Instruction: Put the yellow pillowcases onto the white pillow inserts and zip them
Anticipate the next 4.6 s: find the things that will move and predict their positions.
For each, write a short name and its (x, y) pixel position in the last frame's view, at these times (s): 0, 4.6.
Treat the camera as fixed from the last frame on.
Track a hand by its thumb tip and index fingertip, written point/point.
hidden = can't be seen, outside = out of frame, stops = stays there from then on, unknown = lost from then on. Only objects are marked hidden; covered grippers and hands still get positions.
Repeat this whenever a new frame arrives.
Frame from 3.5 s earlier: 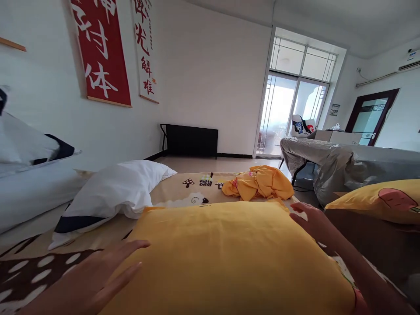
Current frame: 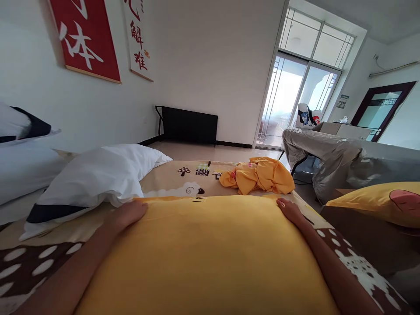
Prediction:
left hand: (164, 200)/(162, 203) (214, 201)/(213, 208)
right hand: (272, 202)/(270, 203) (390, 178)/(396, 178)

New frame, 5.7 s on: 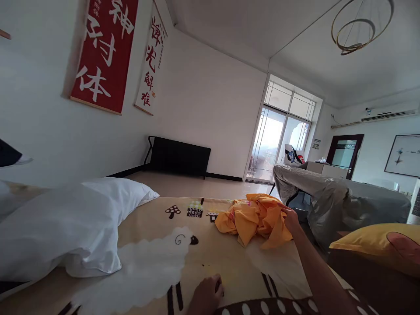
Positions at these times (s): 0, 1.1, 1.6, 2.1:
yellow carrot-print pillowcase: (269, 220) (266, 285) (260, 298) (260, 298)
left hand: (219, 285)/(220, 291) (267, 312)/outside (241, 290)/(231, 306) (224, 312)/(233, 306)
right hand: (281, 209)/(278, 206) (258, 262)/(248, 238) outside/(243, 296) (247, 304)/(258, 301)

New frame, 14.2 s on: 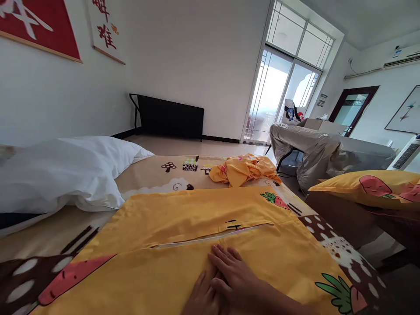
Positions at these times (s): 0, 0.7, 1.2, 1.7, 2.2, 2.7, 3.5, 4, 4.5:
right hand: (212, 285)/(207, 256) (282, 241)/(283, 227) (213, 218)/(207, 214) (260, 203)/(260, 197) (220, 197)/(220, 191) (225, 184)/(227, 183) (233, 199)/(230, 194) (261, 194)/(264, 187) (200, 218)/(198, 207)

